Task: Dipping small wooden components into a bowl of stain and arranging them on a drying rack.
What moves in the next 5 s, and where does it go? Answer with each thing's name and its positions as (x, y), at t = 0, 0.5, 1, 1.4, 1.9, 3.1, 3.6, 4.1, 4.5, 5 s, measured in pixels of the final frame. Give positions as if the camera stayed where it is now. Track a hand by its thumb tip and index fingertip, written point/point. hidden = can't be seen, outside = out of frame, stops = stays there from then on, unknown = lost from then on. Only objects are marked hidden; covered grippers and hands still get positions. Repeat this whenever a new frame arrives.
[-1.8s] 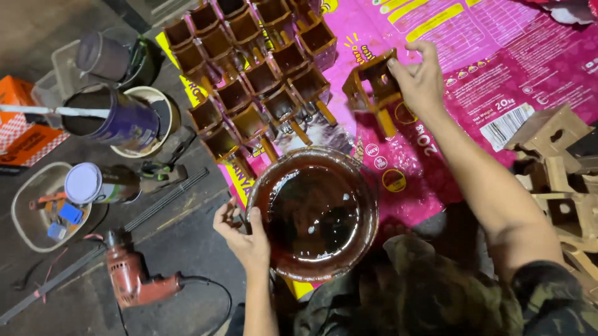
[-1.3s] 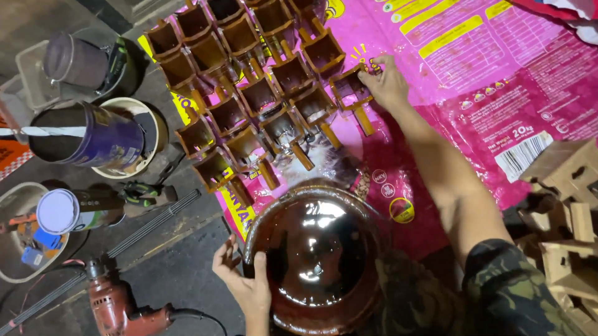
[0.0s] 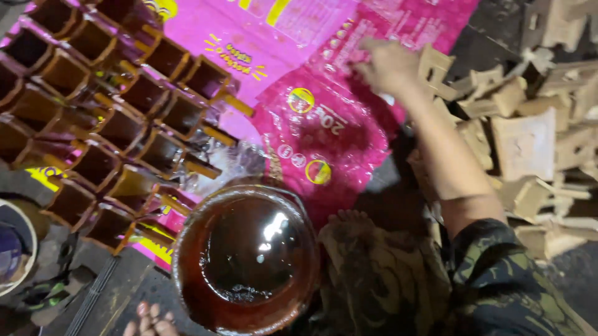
small wooden cup with peg handle: hidden (407, 170) (374, 167) (369, 210) (367, 204) (235, 287) (239, 273) (237, 274) (236, 286) (220, 301)
right hand: (353, 66)/(362, 55) (401, 148)/(395, 125) (376, 151)/(376, 139) (377, 184)/(368, 174) (388, 190)/(391, 186) (247, 274)/(252, 270) (247, 267)/(256, 260) (246, 263)/(249, 263) (253, 279)/(247, 269) (267, 296)/(268, 299)

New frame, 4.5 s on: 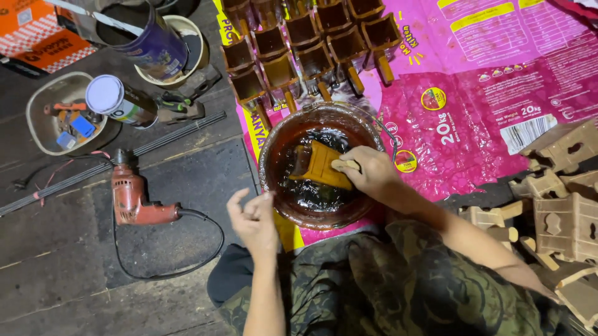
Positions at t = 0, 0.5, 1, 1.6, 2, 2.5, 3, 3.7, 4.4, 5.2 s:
small wooden cup with peg handle: (322, 164) (321, 151) (315, 147) (324, 156) (324, 154) (318, 143) (323, 131) (328, 167) stops
left hand: (270, 194)/(247, 190) (298, 163)/(283, 168) (307, 161)/(277, 165) (323, 169)/(291, 165) (317, 169)/(282, 166) (314, 169)/(271, 166) (318, 178)/(260, 176) (325, 192)/(295, 184) (327, 189)/(293, 176) (332, 203)/(293, 188)
right hand: (337, 169)/(339, 159) (357, 169)/(360, 167) (356, 177)/(357, 173) (369, 155)/(368, 154) (349, 153)/(354, 131) (341, 139)/(350, 110) (350, 141)/(360, 98) (342, 163)/(354, 146) (346, 159)/(359, 143) (350, 178)/(360, 157)

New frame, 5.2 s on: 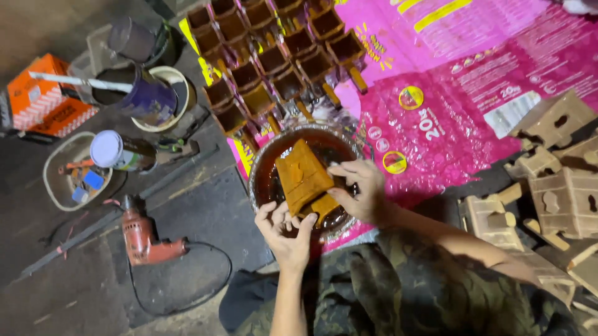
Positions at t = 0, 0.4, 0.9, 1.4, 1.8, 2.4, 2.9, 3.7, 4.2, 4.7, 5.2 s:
small wooden cup with peg handle: (306, 180) (305, 183) (306, 183) (306, 180) (308, 179) (310, 180) (307, 179) (307, 184) (304, 170) (306, 170) (297, 171)
left hand: (315, 214)/(276, 206) (315, 217)/(277, 208) (308, 210)/(274, 201) (312, 205)/(276, 196) (311, 206)/(276, 196) (316, 207)/(277, 197) (310, 205)/(274, 198) (314, 192)/(279, 158) (273, 178)/(251, 167) (324, 196)/(274, 190) (298, 201)/(243, 190)
right hand: (325, 188)/(330, 167) (325, 188)/(332, 166) (323, 179)/(330, 160) (324, 171)/(333, 153) (326, 173)/(337, 152) (333, 170)/(344, 151) (325, 175)/(335, 151) (302, 179)/(276, 159) (315, 158)/(301, 124) (320, 160)/(332, 128) (322, 169)/(330, 140)

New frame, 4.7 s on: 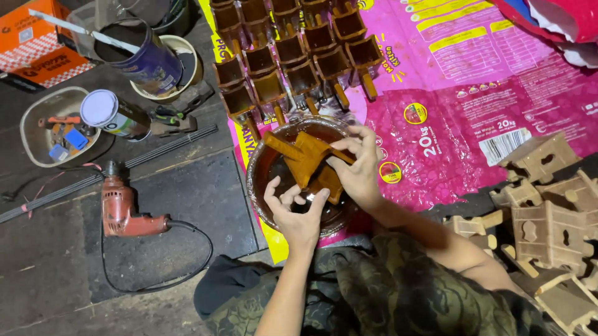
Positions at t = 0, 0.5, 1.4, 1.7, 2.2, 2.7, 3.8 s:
small wooden cup with peg handle: (315, 164) (311, 163) (311, 170) (311, 174) (313, 178) (314, 170) (353, 172)
left hand: (328, 192)/(280, 180) (305, 193)/(252, 173) (312, 200)/(268, 183) (309, 201)/(267, 184) (299, 197)/(265, 187) (300, 194)/(270, 171) (324, 183)/(301, 163)
right hand: (329, 157)/(348, 128) (335, 166)/(348, 138) (334, 177)/(344, 155) (333, 178)/(341, 156) (323, 176)/(333, 156) (337, 174)/(346, 155) (366, 161)/(385, 137)

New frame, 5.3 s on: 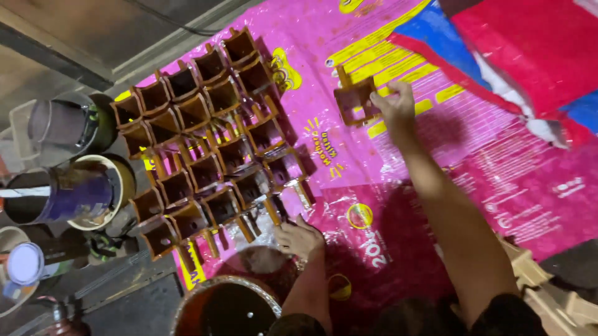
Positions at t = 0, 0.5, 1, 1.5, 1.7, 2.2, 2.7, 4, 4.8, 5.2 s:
small wooden cup with peg handle: (358, 102) (299, 55) (274, 30) (275, 31) (276, 28) hidden hidden hidden hidden hidden
small wooden cup with peg handle: hidden hidden hidden hidden hidden hidden hidden outside outside (229, 319)
left hand: (299, 217)/(285, 224) (300, 217)/(292, 234) (304, 227)/(292, 240) (304, 223)/(289, 232) (303, 220)/(294, 231) (303, 213)/(282, 219) (350, 227)/(362, 225) outside outside outside
right hand: (375, 92)/(393, 82) (313, 47)/(325, 36) (287, 23)/(298, 13) (287, 26)/(298, 17) (295, 17)/(306, 18) (419, 133)/(411, 134) (491, 312)/(485, 309) outside outside outside

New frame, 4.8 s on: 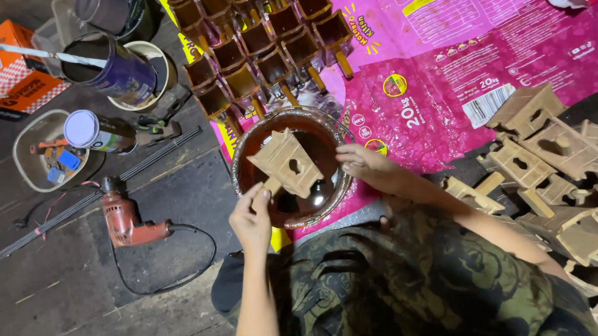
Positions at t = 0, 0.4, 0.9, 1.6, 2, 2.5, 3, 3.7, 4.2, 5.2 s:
small wooden cup with peg handle: (286, 163) (282, 164) (287, 162) (285, 169) (274, 162) (277, 154) (285, 173) (282, 170) (279, 162) (275, 164)
left hand: (265, 192)/(263, 184) (271, 176)/(267, 173) (284, 170)/(280, 172) (279, 177)/(275, 176) (271, 190)/(263, 191) (291, 194)/(276, 193) (260, 207)/(251, 199) (270, 185)/(234, 181) (273, 190)/(239, 182) (280, 200)/(256, 198)
right hand: (346, 168)/(338, 150) (364, 166)/(356, 138) (363, 170)/(356, 145) (356, 162)/(347, 145) (291, 148)/(303, 139) (287, 149)/(307, 133) (292, 169)/(301, 145) (289, 165)/(300, 134) (299, 163)/(307, 128) (302, 173)/(306, 148)

